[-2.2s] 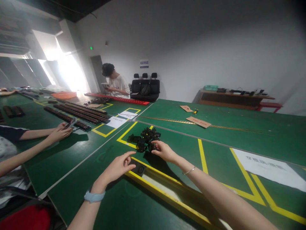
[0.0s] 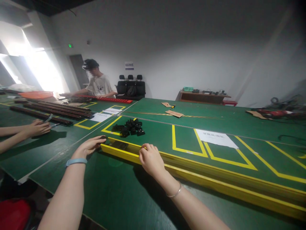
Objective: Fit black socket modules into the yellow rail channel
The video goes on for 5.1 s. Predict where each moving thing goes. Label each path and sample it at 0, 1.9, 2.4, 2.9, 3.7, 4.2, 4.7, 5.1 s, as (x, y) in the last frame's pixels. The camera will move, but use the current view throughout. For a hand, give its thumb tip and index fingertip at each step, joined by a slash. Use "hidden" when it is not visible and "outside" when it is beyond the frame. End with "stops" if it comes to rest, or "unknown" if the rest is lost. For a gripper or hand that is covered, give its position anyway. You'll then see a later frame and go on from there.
left hand: (107, 140)/(106, 137) (106, 140)/(106, 137) (106, 138)/(106, 136) (103, 138)/(102, 136) (105, 138)/(105, 138) (104, 136)/(105, 135) (102, 133)/(103, 135) (102, 133)/(103, 134)
right hand: (141, 153)/(141, 154) (141, 153)/(141, 154) (141, 152)/(141, 155) (141, 153)/(141, 154) (141, 153)/(141, 154) (141, 152)/(141, 154) (141, 152)/(141, 154) (125, 143)/(124, 140)

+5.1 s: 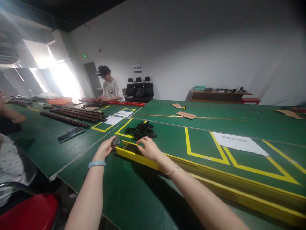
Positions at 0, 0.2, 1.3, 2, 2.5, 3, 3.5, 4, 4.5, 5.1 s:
black socket module: (116, 141) (116, 142) (113, 145) (111, 138) (111, 145) (112, 145) (114, 145) (115, 145) (117, 144) (123, 146)
left hand: (116, 137)/(118, 138) (117, 137)/(119, 138) (117, 143)/(114, 142) (112, 135)/(112, 134) (114, 140)/(114, 138) (115, 141)/(115, 140) (116, 141)/(116, 140) (117, 142)/(117, 141) (120, 142)/(118, 142) (124, 143)/(122, 144)
right hand: (139, 147)/(138, 144) (131, 147)/(131, 139) (117, 143)/(117, 142) (115, 136)/(116, 136) (154, 166)/(148, 164) (177, 197)/(172, 199) stops

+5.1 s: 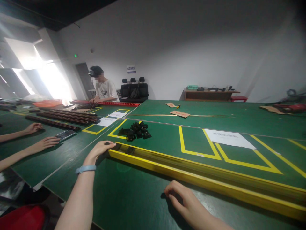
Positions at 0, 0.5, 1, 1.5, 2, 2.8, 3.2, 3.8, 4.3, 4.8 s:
black socket module: (131, 151) (131, 151) (134, 152) (147, 155) (154, 158) (168, 162) (176, 164) (191, 169) (208, 172) (217, 176)
black socket module: (115, 147) (121, 149) (127, 150) (140, 154) (147, 156) (148, 156) (171, 162) (185, 166) (199, 169) (204, 172)
black socket module: hidden hidden hidden hidden hidden hidden hidden hidden (132, 137) (125, 142)
left hand: (117, 144)/(115, 145) (122, 145)/(118, 147) (127, 146)/(124, 149) (140, 150)/(136, 153) (148, 151)/(146, 154) (143, 147)/(144, 151) (144, 147)/(144, 150) (144, 148)/(144, 150) (133, 140)/(135, 138) (128, 141)/(128, 138)
right hand: (171, 196)/(166, 197) (171, 196)/(165, 197) (172, 195)/(166, 197) (179, 178)/(172, 172) (153, 166)/(150, 155) (148, 165)/(147, 156) (171, 172)/(169, 164) (185, 177)/(184, 169) (200, 172)/(196, 164) (211, 157)/(207, 152)

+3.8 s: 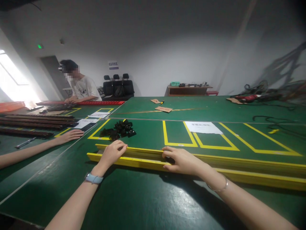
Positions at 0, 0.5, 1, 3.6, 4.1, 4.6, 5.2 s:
black socket module: (171, 159) (184, 159) (192, 162) stops
black socket module: (166, 158) (178, 158) (182, 160) stops
black socket module: hidden (113, 137) (106, 143) hidden (88, 150) stops
left hand: (126, 146)/(127, 149) (114, 140)/(117, 137) (109, 141)/(110, 138) unknown
right hand: (166, 168)/(165, 161) (178, 161)/(175, 155) (186, 146)/(184, 142) (200, 140)/(202, 137) stops

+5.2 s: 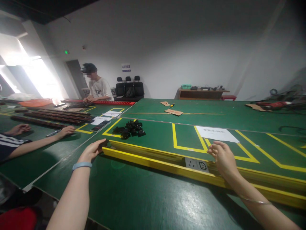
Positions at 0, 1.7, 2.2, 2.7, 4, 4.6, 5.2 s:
black socket module: (103, 144) (103, 145) (104, 145) (103, 145) (111, 145) (131, 149) (157, 157)
left hand: (107, 141)/(106, 140) (107, 141)/(107, 140) (107, 141)/(106, 140) (107, 142)/(107, 141) (114, 141)/(109, 145) (135, 142)/(130, 150) (160, 155)/(154, 157)

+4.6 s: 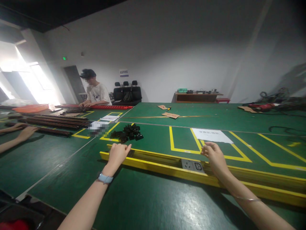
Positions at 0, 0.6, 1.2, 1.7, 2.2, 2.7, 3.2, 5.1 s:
black socket module: (129, 153) (154, 159) (178, 162) stops
left hand: (133, 146)/(128, 153) (157, 157)/(152, 160) (178, 174)/(169, 169) (138, 138)/(136, 141) (122, 141)/(125, 134) (126, 141)/(124, 141) (122, 138)/(122, 133) unknown
right hand: (204, 146)/(205, 144) (202, 146)/(203, 143) (191, 150)/(188, 151) (183, 168)/(174, 161) (182, 166)/(175, 163) (182, 167)/(175, 162) (182, 166)/(175, 162) (199, 142)/(195, 145)

